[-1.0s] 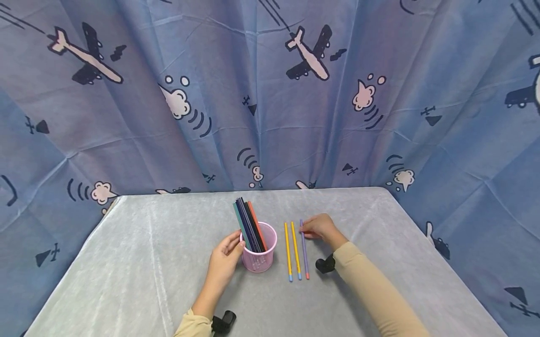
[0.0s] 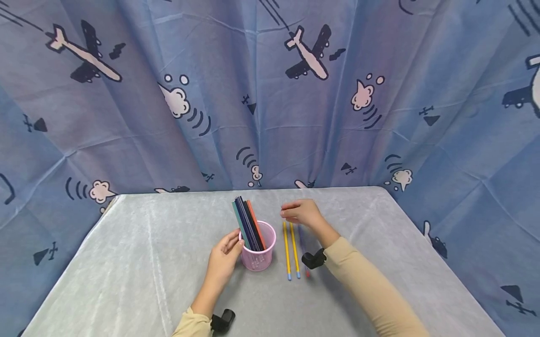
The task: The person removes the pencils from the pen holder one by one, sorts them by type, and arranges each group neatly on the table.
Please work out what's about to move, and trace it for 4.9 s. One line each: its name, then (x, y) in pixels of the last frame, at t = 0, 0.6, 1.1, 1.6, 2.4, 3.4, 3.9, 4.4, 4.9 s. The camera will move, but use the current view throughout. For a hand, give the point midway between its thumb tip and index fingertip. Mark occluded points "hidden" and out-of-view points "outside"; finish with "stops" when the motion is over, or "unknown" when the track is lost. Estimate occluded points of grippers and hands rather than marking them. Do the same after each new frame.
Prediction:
orange pencil with yellow eraser: (258, 229) (258, 229) (258, 229) (259, 229) (260, 229) (272, 211) (281, 205) (292, 212) (302, 225)
right hand: (291, 210) (271, 206) (264, 207) (260, 207) (262, 205) (281, 184) (293, 178) (305, 184) (311, 197)

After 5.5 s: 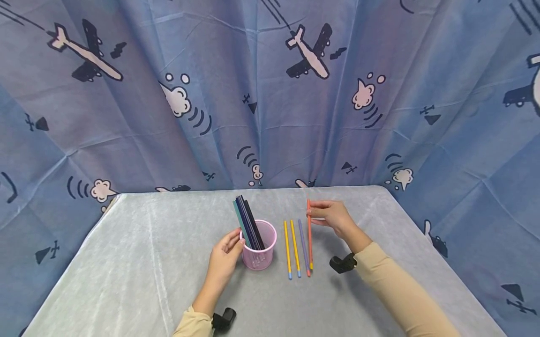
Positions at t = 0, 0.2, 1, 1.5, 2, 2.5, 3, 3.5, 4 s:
orange pencil with yellow eraser: (310, 235) (310, 238) (311, 242) (310, 244) stops
right hand: (317, 207) (317, 210) (316, 217) (315, 221) (315, 225) (311, 212) (292, 208) (280, 205) (271, 205)

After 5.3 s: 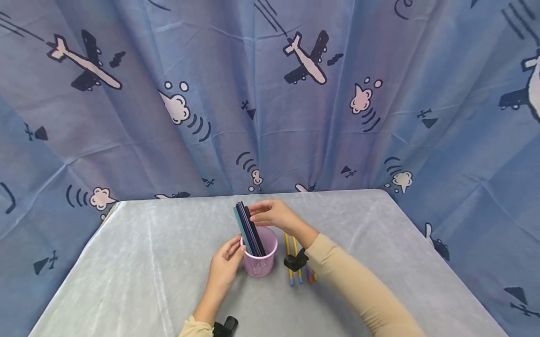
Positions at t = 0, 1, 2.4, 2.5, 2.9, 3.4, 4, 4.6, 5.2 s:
black pencil: (256, 233) (262, 223) (276, 206) (279, 206) (290, 208) (304, 217) (315, 231) (320, 241) (320, 248)
right hand: (259, 214) (265, 198) (284, 179) (286, 178) (298, 180) (311, 189) (321, 201) (326, 211) (324, 221)

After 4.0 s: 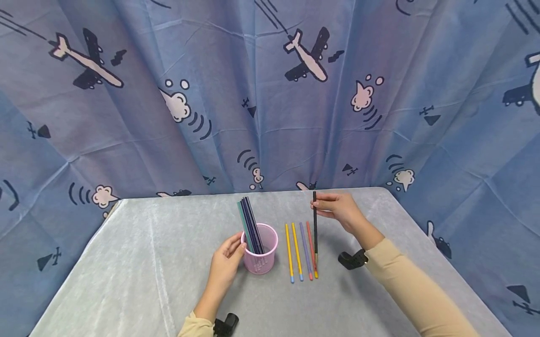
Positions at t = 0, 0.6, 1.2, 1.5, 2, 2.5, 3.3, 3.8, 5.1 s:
black pencil: (316, 229) (320, 239) (320, 246) (320, 248) stops
right hand: (322, 199) (327, 209) (325, 220) (325, 222) (324, 225) (323, 228) (322, 214) (310, 216) (286, 232)

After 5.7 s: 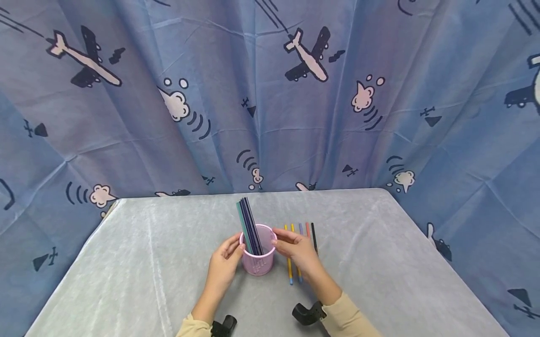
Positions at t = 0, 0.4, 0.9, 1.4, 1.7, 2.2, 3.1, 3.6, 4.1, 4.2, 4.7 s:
teal pencil with white eraser: (245, 232) (245, 232) (245, 232) (245, 232) (245, 232) (245, 232) (243, 225) (237, 213) (231, 205) (229, 205) (227, 214)
left hand: (253, 238) (253, 237) (252, 237) (251, 227) (250, 218) (252, 215) (249, 207) (243, 194) (235, 185) (234, 185) (235, 191)

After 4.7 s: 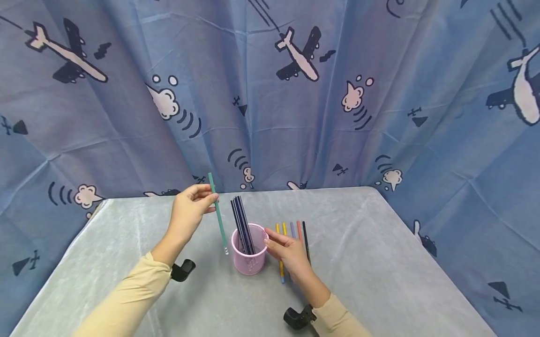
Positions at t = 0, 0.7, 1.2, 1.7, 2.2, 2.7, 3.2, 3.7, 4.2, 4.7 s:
teal pencil with white eraser: (219, 213) (218, 234) (218, 245) (218, 250) (215, 255) stops
left hand: (226, 190) (229, 208) (231, 219) (231, 226) (229, 230) (230, 234) stops

